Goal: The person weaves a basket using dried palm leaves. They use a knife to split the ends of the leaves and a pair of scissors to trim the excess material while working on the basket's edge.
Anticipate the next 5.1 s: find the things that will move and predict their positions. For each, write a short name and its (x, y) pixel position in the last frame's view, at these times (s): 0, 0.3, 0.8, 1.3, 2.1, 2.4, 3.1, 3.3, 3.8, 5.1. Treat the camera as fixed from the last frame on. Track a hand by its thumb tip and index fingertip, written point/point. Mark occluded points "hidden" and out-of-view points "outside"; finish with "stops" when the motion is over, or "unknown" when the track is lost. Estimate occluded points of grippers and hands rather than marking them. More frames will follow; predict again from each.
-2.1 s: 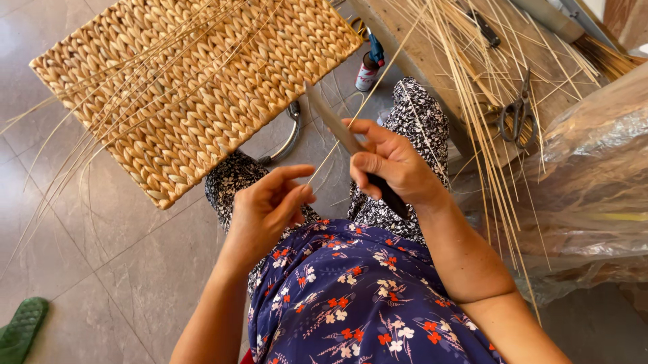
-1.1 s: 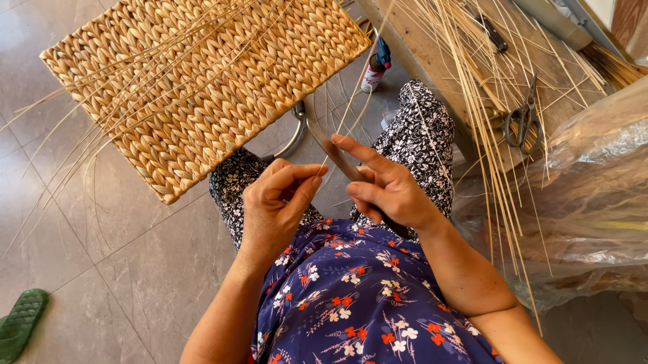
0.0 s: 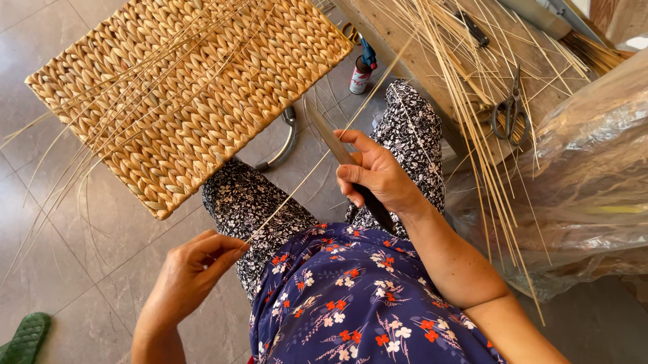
knife with black handle: (349, 165) (311, 199) (352, 160) (341, 158) (354, 153) (330, 175) (354, 155) (348, 157) (335, 149) (490, 72)
thin dried palm strip: (332, 149) (307, 160) (325, 147) (323, 147) (328, 140) (313, 147) (205, 75) (209, 70) (220, 65) (226, 59)
left hand: (241, 251)/(246, 244) (272, 229)/(282, 221) (254, 237)/(267, 238) (256, 233)/(268, 223) (221, 246)/(230, 234) (250, 224)/(260, 217) (114, 148)/(113, 140) (132, 88)/(134, 87) (172, 83)/(168, 74) (262, 140)/(263, 133)
right hand: (338, 172)/(327, 143) (307, 205)/(292, 174) (341, 167)/(328, 133) (333, 166)/(321, 136) (344, 161)/(330, 131) (319, 176)/(305, 149) (343, 146)/(334, 130) (334, 148)/(327, 137) (323, 146)/(318, 134) (484, 67)/(487, 70)

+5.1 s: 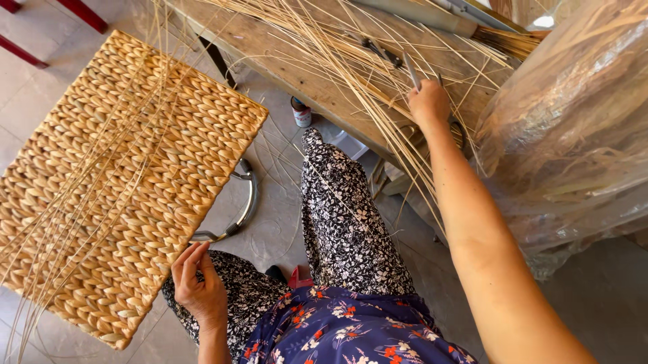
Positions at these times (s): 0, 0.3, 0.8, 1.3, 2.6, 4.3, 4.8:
knife with black handle: (421, 91) (447, 66) (463, 101) (316, 236) (396, 158) hidden (275, 262)
long dried palm strip: (375, 63) (417, 29) outside outside outside (257, 243) (257, 297)
left hand: (205, 251)/(203, 244) (204, 258)/(203, 250) (222, 262)/(219, 250) (246, 258)/(254, 226) outside unknown
right hand: (414, 89)/(417, 90) (432, 66)/(431, 66) (434, 62)/(436, 72) (297, 244)/(295, 231) (374, 168)/(375, 159) (287, 215)/(276, 206) (251, 263)/(231, 232)

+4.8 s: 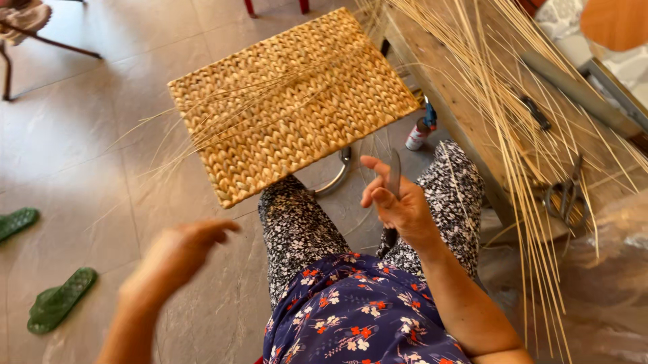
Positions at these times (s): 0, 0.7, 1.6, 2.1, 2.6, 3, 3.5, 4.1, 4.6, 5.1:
knife with black handle: (392, 202) (351, 249) (417, 228) (413, 231) (412, 230) (408, 226) (394, 227) (374, 244) (388, 225) (349, 241)
long dried palm strip: (362, 220) (308, 266) (361, 243) (370, 229) (380, 208) (384, 197) (376, 187) (368, 187) (391, 153) (382, 133)
left hand: (198, 246)/(231, 227) (381, 190)/(390, 169) (384, 206)/(395, 184) (384, 205)/(393, 181) (376, 197)/(392, 174) (387, 197)/(393, 179) (367, 196)/(375, 186) (407, 131)/(392, 133) (384, 167)/(383, 148) (404, 108)/(404, 108)
right hand: (381, 189)/(368, 167) (330, 247)/(324, 247) (433, 215)/(406, 181) (429, 219)/(406, 181) (425, 218)/(406, 183) (421, 212)/(404, 181) (409, 206)/(390, 181) (358, 204)/(342, 194) (379, 186)/(367, 178) (337, 209)/(325, 208)

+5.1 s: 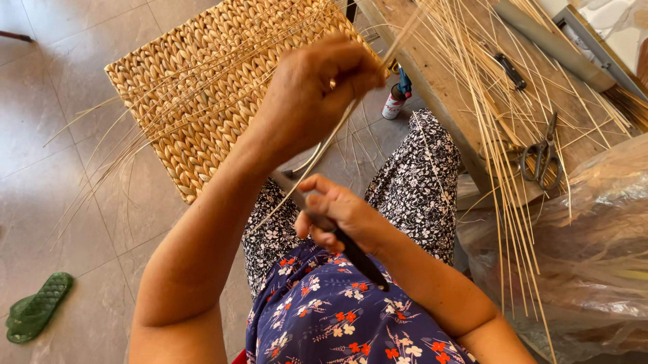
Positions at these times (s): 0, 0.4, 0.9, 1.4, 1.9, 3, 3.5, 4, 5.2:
knife with black handle: (328, 226) (346, 209) (348, 210) (342, 211) (318, 236) (569, 85) (346, 193) (423, 77) (393, 176)
long dried palm strip: (354, 106) (353, 122) (353, 108) (353, 103) (339, 88) (307, 164) (339, 159) (340, 162) (375, 152)
left hand: (375, 76)/(376, 76) (350, 121)/(342, 101) (345, 124)/(343, 123) (349, 115)/(346, 114) (351, 72)/(353, 69) (318, 101)/(326, 107) (359, 71)/(366, 68) (311, 217)/(326, 211) (372, 224)/(389, 208)
right hand: (312, 194)/(300, 192) (329, 177)/(319, 176) (333, 169)/(321, 166) (321, 175)/(311, 175) (303, 207)/(295, 208) (606, 47)/(571, 49) (334, 178)/(323, 180) (413, 32)/(412, 42) (380, 155)/(371, 170)

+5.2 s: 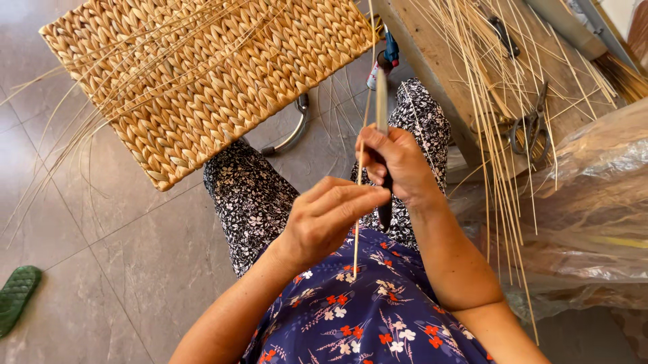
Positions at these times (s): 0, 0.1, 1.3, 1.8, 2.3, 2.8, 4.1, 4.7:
knife with black handle: (384, 152) (382, 160) (379, 221) (379, 220) (378, 219) (371, 217) (351, 203) (350, 192)
long dried palm strip: (364, 126) (360, 120) (341, 95) (341, 94) (341, 94) (342, 94) (351, 99) (330, 115)
left hand: (365, 205)/(384, 188) (362, 198)/(376, 173) (361, 185)/(364, 153) (360, 185)/(363, 154) (356, 180)/(363, 153) (354, 172)/(360, 152) (325, 195)/(318, 178) (304, 264)/(312, 252)
right hand: (370, 130)/(361, 145) (368, 134)/(354, 147) (385, 210)/(360, 169) (386, 210)/(361, 170) (385, 206)/(359, 167) (382, 204)/(355, 164) (344, 211)/(337, 173) (337, 182)/(324, 151)

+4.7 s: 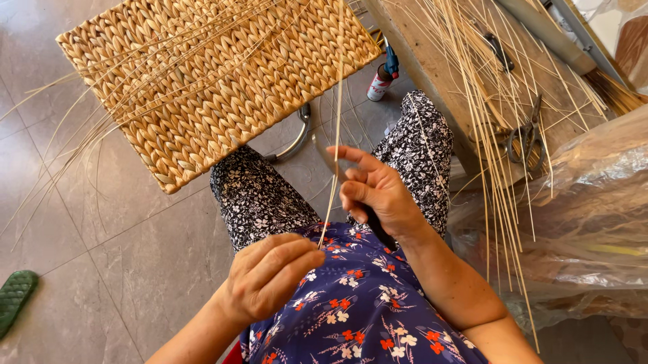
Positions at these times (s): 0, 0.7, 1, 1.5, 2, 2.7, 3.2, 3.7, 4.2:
knife with black handle: (354, 195) (329, 208) (343, 186) (324, 189) (330, 163) (309, 187) (337, 158) (321, 178) (350, 161)
long dried palm strip: (338, 121) (307, 138) (324, 143) (307, 165) (306, 158) (289, 172) (308, 169) (298, 170) (311, 177)
left hand: (311, 262)/(320, 250) (310, 213)/(318, 235) (308, 250)/(309, 275) (294, 218)/(306, 225) (289, 209)/(298, 224) (279, 199)/(296, 209) (283, 231)/(296, 248) (292, 188)/(309, 198) (284, 246)/(297, 261)
right hand: (343, 185)/(330, 156) (318, 203)/(304, 174) (331, 181)/(319, 158) (314, 181)/(306, 158) (321, 152)/(311, 134) (297, 181)/(290, 161) (327, 142)/(319, 127) (308, 167)/(301, 150) (331, 136)/(325, 121)

